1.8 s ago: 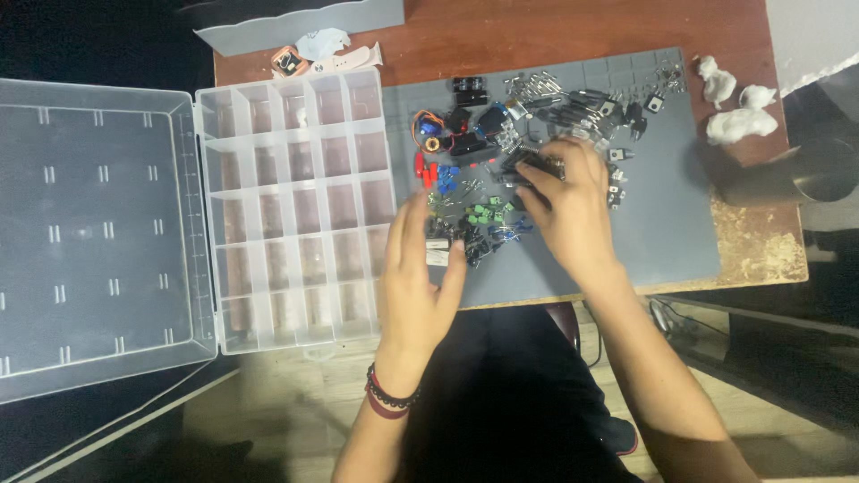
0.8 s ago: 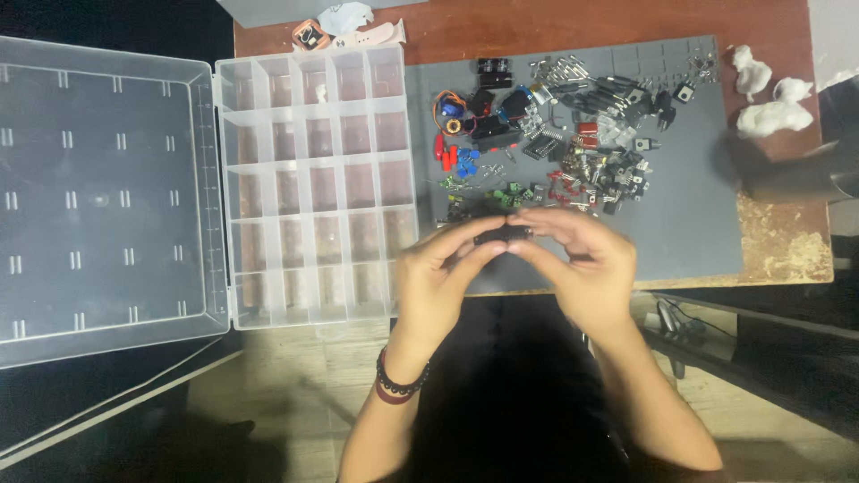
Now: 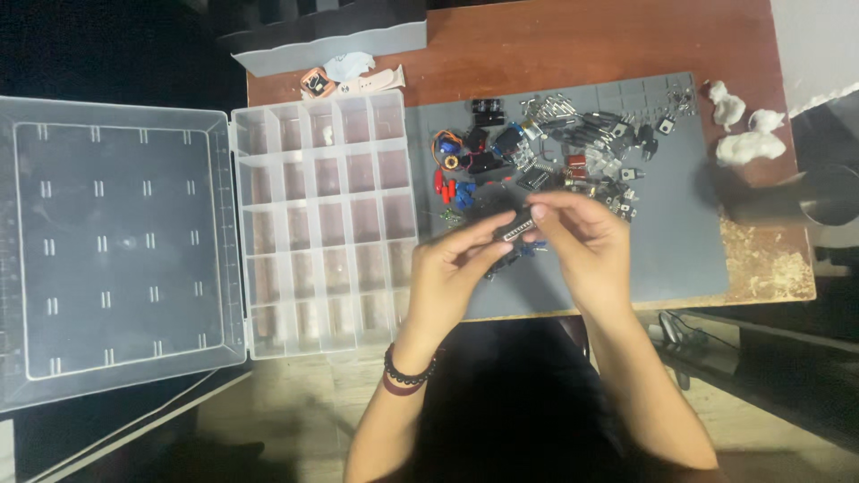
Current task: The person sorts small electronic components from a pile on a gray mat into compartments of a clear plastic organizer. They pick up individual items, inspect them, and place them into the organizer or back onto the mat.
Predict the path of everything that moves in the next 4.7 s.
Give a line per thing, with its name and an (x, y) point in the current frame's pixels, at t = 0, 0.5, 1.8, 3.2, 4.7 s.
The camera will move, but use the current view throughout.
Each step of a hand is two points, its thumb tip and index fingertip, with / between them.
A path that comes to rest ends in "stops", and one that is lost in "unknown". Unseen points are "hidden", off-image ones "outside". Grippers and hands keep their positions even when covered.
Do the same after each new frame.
black multi-pin D-sub connector: (517, 224) (493, 213) (496, 224) (504, 223) (504, 224)
left hand: (508, 247)/(509, 213) (484, 219)/(497, 198) (496, 238)/(493, 210) (493, 238)/(495, 217) (481, 228)/(488, 210)
right hand: (533, 210)/(532, 198) (513, 212)/(508, 200) (495, 232)/(500, 206) (512, 234)/(512, 212) (524, 227)/(523, 210)

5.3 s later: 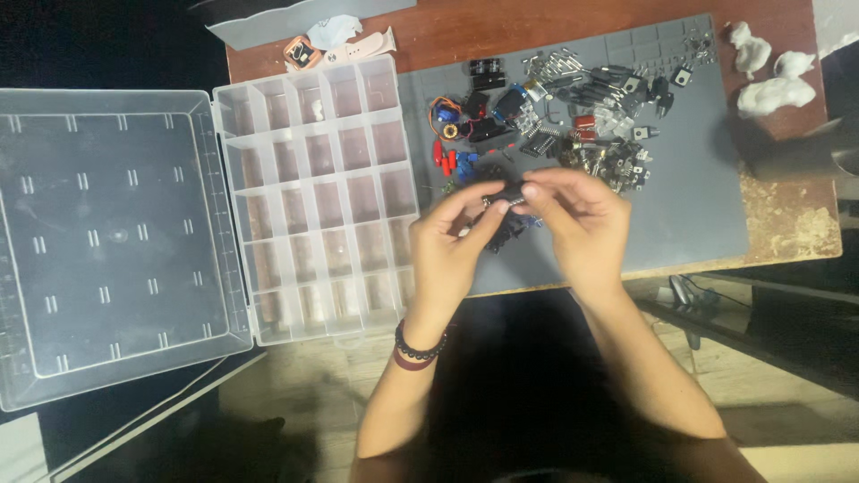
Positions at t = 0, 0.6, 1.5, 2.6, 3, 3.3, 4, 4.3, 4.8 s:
black multi-pin D-sub connector: (507, 197) (496, 207) (503, 201) (494, 188) (492, 199) (493, 208) (488, 219) (499, 201) (490, 210)
left hand: (504, 207)/(498, 184) (508, 215)/(500, 186) (516, 224)/(510, 184) (489, 202)/(497, 176) (488, 201)/(505, 183) (501, 209)/(512, 194) (492, 198)/(504, 193) (501, 211)/(499, 186) (491, 203)/(502, 190)
right hand: (525, 188)/(528, 174) (505, 217)/(518, 180) (499, 214)/(503, 174) (492, 212)/(499, 165) (482, 228)/(500, 164) (483, 234)/(495, 180) (475, 242)/(498, 179) (485, 224)/(514, 164) (478, 233)/(500, 178)

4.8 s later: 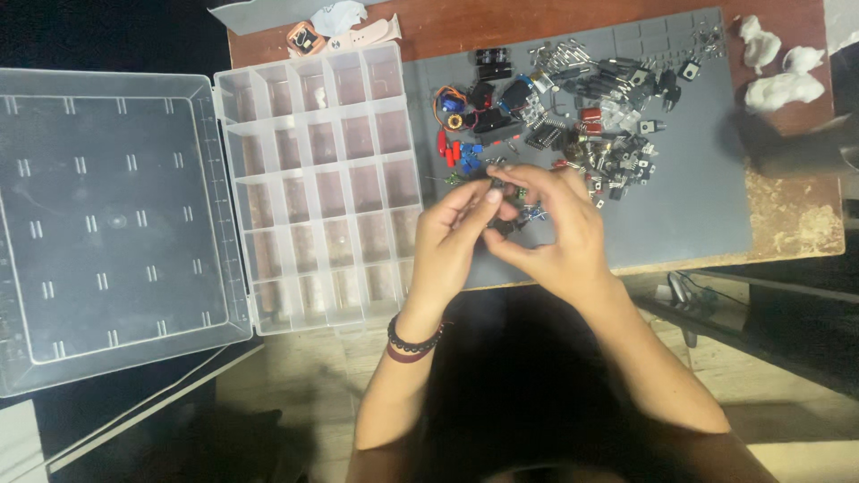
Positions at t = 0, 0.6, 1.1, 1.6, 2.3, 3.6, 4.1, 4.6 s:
black multi-pin D-sub connector: (494, 201) (493, 211) (473, 192) (478, 212) (484, 217) (382, 79) stops
left hand: (495, 194)/(506, 182) (491, 191)/(517, 174) (478, 200)/(471, 172) (485, 223)/(473, 206) (488, 226)/(477, 209) (383, 86)/(372, 72) (460, 97)/(422, 74) (466, 206)/(466, 178)
right hand: (481, 225)/(505, 169) (477, 235)/(492, 178) (498, 228)/(518, 162) (505, 207)/(499, 194) (505, 211)/(512, 199) (598, 181)/(607, 174) (584, 145)/(594, 140) (555, 151)/(546, 133)

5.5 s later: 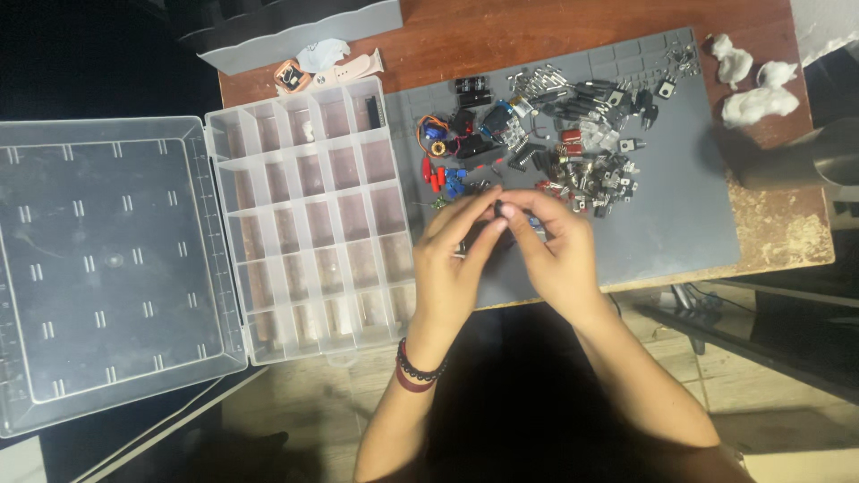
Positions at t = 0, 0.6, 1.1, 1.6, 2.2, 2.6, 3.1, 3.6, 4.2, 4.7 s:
small black IC socket: (499, 209) (478, 219) (475, 217) (481, 214) (490, 216) (485, 208) (490, 213) (478, 223) (476, 228) (474, 218)
left hand: (503, 221)/(500, 188) (473, 227)/(475, 205) (466, 216)/(476, 202) (472, 210)/(479, 204) (487, 219)/(489, 199) (483, 215)/(480, 195) (490, 212)/(490, 200) (471, 224)/(473, 214) (470, 234)/(477, 218) (485, 231)/(476, 206)
right hand: (505, 208)/(494, 196) (481, 231)/(488, 186) (474, 232)/(486, 190) (479, 225)/(480, 201) (497, 218)/(487, 190) (487, 220)/(481, 191) (480, 226)/(482, 200) (469, 238)/(472, 214) (485, 224)/(474, 220) (481, 231)/(482, 220)

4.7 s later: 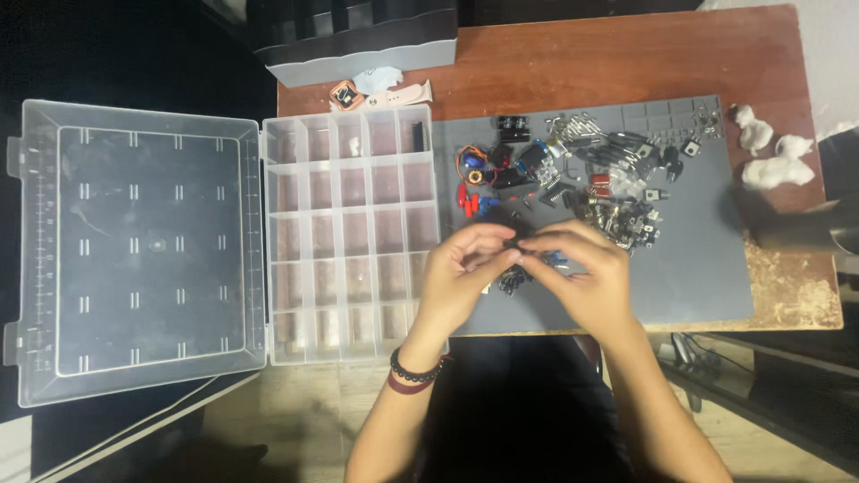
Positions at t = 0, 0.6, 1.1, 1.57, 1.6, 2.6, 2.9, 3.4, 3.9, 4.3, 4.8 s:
small black IC socket: (513, 244) (524, 255) (526, 248) (532, 261) (531, 261) (522, 258) (428, 180) (410, 128) stops
left hand: (521, 257)/(513, 233) (524, 264)/(510, 219) (524, 252)/(510, 232) (529, 269)/(526, 261) (532, 273)/(527, 263) (519, 264)/(523, 247) (435, 182)/(426, 176) (407, 137)/(403, 132) (427, 147)/(425, 136) (475, 227)/(480, 216) (511, 242)/(516, 233)
right hand: (518, 257)/(522, 246) (518, 266)/(515, 245) (518, 261)/(527, 243) (518, 269)/(532, 252) (517, 268)/(532, 253) (523, 260)/(523, 249) (540, 249)/(539, 237) (574, 233)/(572, 228) (557, 214)/(553, 199) (557, 206)/(554, 201) (556, 207)/(559, 204)

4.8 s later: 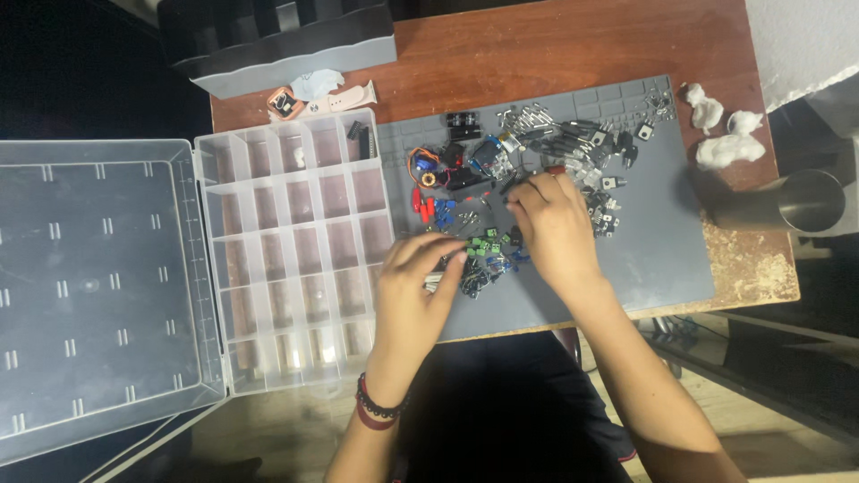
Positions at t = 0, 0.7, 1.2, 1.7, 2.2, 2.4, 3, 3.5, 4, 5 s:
small black IC chip: (511, 201) (484, 235) (482, 245) (477, 252) (479, 256) (482, 252) (471, 253) (481, 278) stops
left hand: (460, 253)/(466, 243) (480, 243)/(484, 218) (469, 249)/(475, 236) (466, 256)/(471, 243) (477, 265)/(472, 248) (476, 262)/(473, 240) (477, 261)/(472, 251) (474, 287)/(485, 274) (480, 285)/(478, 280) (480, 286)/(477, 273)
right hand: (512, 205)/(515, 202) (491, 234)/(485, 224) (487, 254)/(491, 235) (479, 255)/(478, 240) (494, 248)/(487, 249) (488, 246)/(479, 258) (473, 264)/(463, 243) (474, 290)/(472, 263) (470, 295)/(471, 270) (468, 296)/(469, 272)

